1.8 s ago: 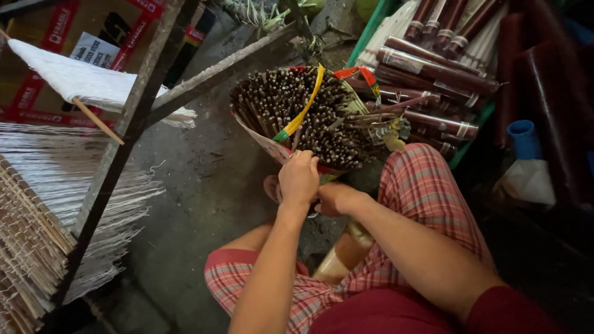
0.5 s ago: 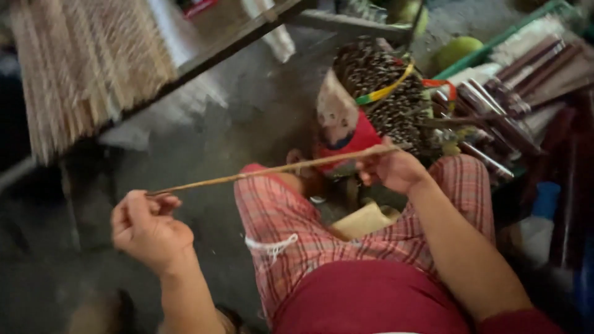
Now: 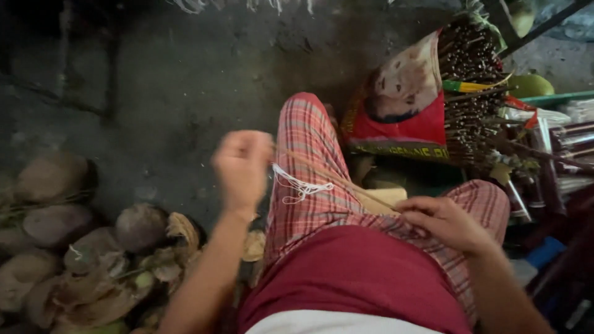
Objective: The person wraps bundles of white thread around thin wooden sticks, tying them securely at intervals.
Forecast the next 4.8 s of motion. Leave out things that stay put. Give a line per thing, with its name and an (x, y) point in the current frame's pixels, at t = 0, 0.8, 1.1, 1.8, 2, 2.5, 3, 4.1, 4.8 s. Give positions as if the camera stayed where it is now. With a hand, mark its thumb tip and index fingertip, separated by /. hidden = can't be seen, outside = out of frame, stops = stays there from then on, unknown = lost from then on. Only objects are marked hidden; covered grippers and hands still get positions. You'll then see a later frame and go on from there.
thin wooden stick: (381, 201) (416, 200) (419, 206) (388, 174) (400, 156) (439, 119) (383, 161) (402, 135) (368, 168)
small bunch of white threads: (299, 186) (299, 160) (297, 159) (322, 162) (336, 143) (406, 107) (346, 158) (357, 153) (345, 156)
left hand: (264, 136)/(265, 141) (299, 160)/(301, 160) (296, 160)/(297, 160) (330, 176)/(338, 159) (306, 174)/(316, 156) (279, 175)/(288, 167) (337, 159)/(342, 162) (316, 183)/(317, 193) (337, 162)/(341, 146)
right hand: (404, 216)/(393, 211) (442, 218)/(437, 215) (440, 218)/(433, 217) (402, 191)/(401, 190) (421, 174)/(415, 177) (466, 164)/(458, 161) (424, 187)/(418, 186) (438, 178)/(426, 179) (408, 193)/(402, 187)

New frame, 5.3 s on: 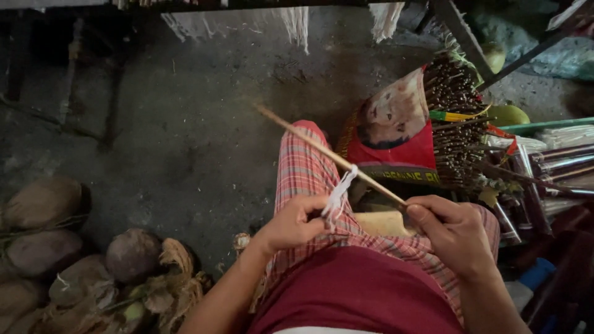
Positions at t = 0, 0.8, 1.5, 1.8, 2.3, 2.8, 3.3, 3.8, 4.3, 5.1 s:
thin wooden stick: (376, 186) (357, 194) (376, 183) (365, 187) (343, 204) (312, 160) (555, 114) outside outside outside
small bunch of white threads: (340, 193) (337, 187) (334, 186) (325, 190) (332, 200) (296, 175) (504, 113) (530, 28) (560, 31) outside
stick loaded with white threads: (385, 20) (385, 20) (385, 20) (385, 20) (385, 20) (385, 20) (385, 20) (385, 20) (385, 20) outside
left hand: (328, 222)/(329, 227) (339, 195)/(350, 186) (308, 207)/(313, 215) (292, 204)/(293, 188) (340, 202)/(341, 188) (308, 192)/(312, 190) (297, 164)/(296, 181) (319, 132)/(316, 123) (316, 130)/(313, 126) (315, 136)/(313, 129)
right hand: (414, 207)/(406, 209) (400, 217)/(393, 214) (419, 209)/(415, 206) (413, 214)/(408, 207) (380, 219)/(375, 215) (378, 232)/(365, 221) (511, 174)/(499, 166) (545, 31)/(537, 28) outside (555, 133)/(570, 113)

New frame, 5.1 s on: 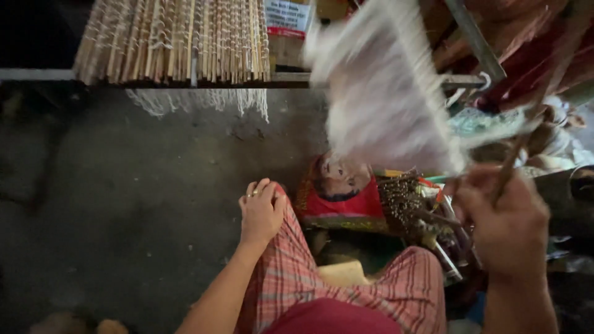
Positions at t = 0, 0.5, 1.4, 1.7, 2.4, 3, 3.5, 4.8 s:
thin wooden stick: (549, 83) (397, 145) (368, 162) (364, 162) (356, 174) (320, 241) (323, 241) (301, 207)
small bunch of white threads: (497, 134) (429, 250) (407, 249) (405, 248) (398, 250) (385, 272) (384, 271) hidden
stick loaded with white threads: (390, 93) (343, 259) (337, 257) (339, 253) (334, 255) (330, 285) (331, 284) (325, 277)
thick bundle of white threads: hidden hidden (263, 245) (254, 244) (209, 258) (206, 250) (206, 259) (331, 254)
left hand: (279, 195)/(276, 188) (264, 244)/(280, 257) (278, 252)/(268, 214) (239, 235)/(232, 207) (162, 233)/(168, 222) (157, 211)/(165, 203) (175, 226)/(185, 218) (314, 257)/(319, 246)
right hand: (463, 194)/(468, 179) (438, 289)/(428, 270) (422, 283)/(411, 268) (423, 281)/(411, 265) (414, 276)/(407, 264) (402, 293)/(381, 274) (403, 291)/(386, 275) (383, 287)/(385, 287)

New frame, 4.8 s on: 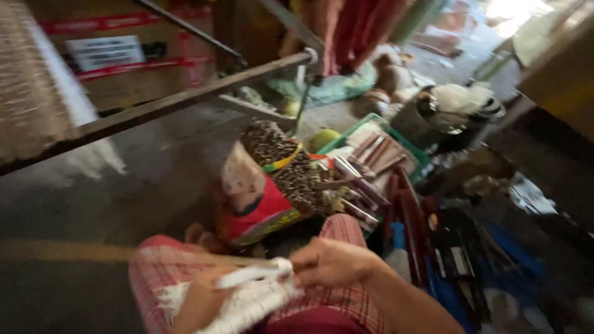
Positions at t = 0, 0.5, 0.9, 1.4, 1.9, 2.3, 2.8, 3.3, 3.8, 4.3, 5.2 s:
thin wooden stick: (176, 258) (188, 156) (195, 94) (201, 33) (254, 16) (295, 127) (270, 212) (266, 235) (218, 269) (221, 272) (228, 267)
stick loaded with white threads: (246, 306) (192, 80) (189, 44) (178, 74) (206, 82) stops
thick bundle of white threads: (255, 274) (281, 81) (235, 56) (201, 37) (231, 43) (270, 222) (280, 215) (286, 257) (241, 272) (251, 267) (247, 271)
left hand: (239, 287)/(241, 273) (195, 232)/(183, 228) (188, 231)/(180, 235) (190, 227)/(181, 229) (190, 229)/(186, 233) (213, 239)/(229, 237) (179, 314)/(180, 325) (146, 326)/(142, 322) (233, 270)/(221, 280) (232, 276)/(225, 279) (248, 266)/(220, 296)
right hand: (292, 287)/(296, 284) (275, 13)/(284, 40) (219, 22)/(216, 13) (206, 64)/(199, 49) (254, 45)/(246, 49) (257, 211)/(253, 212) (279, 218)/(287, 231) (356, 173)/(350, 175) (276, 238)/(274, 223) (257, 257)/(252, 252) (253, 258)/(250, 256)

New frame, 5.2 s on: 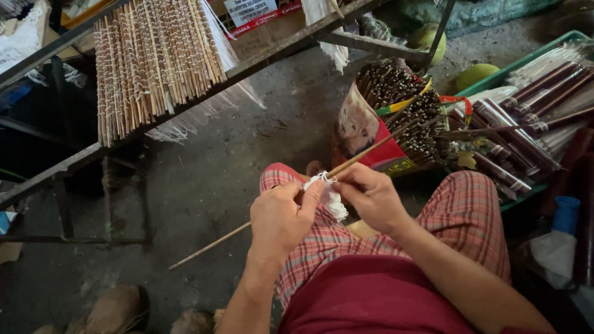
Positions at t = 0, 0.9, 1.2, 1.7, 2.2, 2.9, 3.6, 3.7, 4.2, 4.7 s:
thick bundle of white threads: (327, 193) (324, 197) (323, 195) (325, 198) (322, 198) (322, 198) (321, 196) (320, 197) (336, 203) (336, 199)
left hand: (326, 187)/(304, 208) (324, 186)/(301, 208) (325, 189)/(301, 208) (320, 189)/(302, 209) (315, 187)/(306, 213) (320, 191)/(302, 212) (311, 193)/(303, 196) (308, 193)/(303, 184) (329, 192)/(324, 191) (314, 190)/(310, 192)
right hand: (334, 183)/(331, 181) (335, 185)/(333, 185) (342, 173)/(338, 183) (343, 175)/(341, 179) (328, 192)/(328, 188) (335, 185)/(331, 191) (350, 176)/(349, 182) (349, 174)/(354, 184) (381, 180)/(377, 193) (394, 158)/(388, 162)

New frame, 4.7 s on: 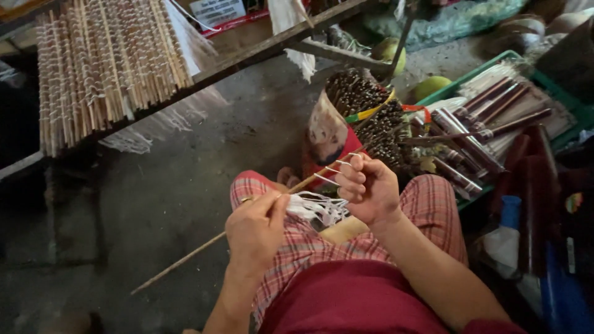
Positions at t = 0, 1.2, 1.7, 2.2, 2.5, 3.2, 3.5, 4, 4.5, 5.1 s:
thin wooden stick: (283, 194) (260, 176) (264, 192) (265, 198) (265, 199) (266, 198) (275, 182) (290, 157) (295, 169) (295, 169)
thick bundle of white threads: (311, 206) (283, 190) (290, 198) (291, 202) (292, 202) (291, 202) (289, 199) (273, 190) (288, 201) (287, 200)
left hand: (290, 198)/(285, 200) (277, 170)/(272, 176) (284, 185)/(277, 188) (288, 188)/(282, 191) (289, 187)/(283, 191) (287, 188)/(283, 192) (279, 181)/(271, 178) (266, 176)/(250, 197) (276, 185)/(263, 205) (274, 185)/(264, 201)
right hand: (365, 164)/(360, 168) (356, 177)/(357, 180) (315, 181)/(311, 158) (322, 181)/(318, 155) (333, 170)/(333, 142) (311, 186)/(308, 181) (296, 155)/(298, 186) (282, 171)/(285, 166) (302, 174)/(299, 175) (297, 177)/(299, 178)

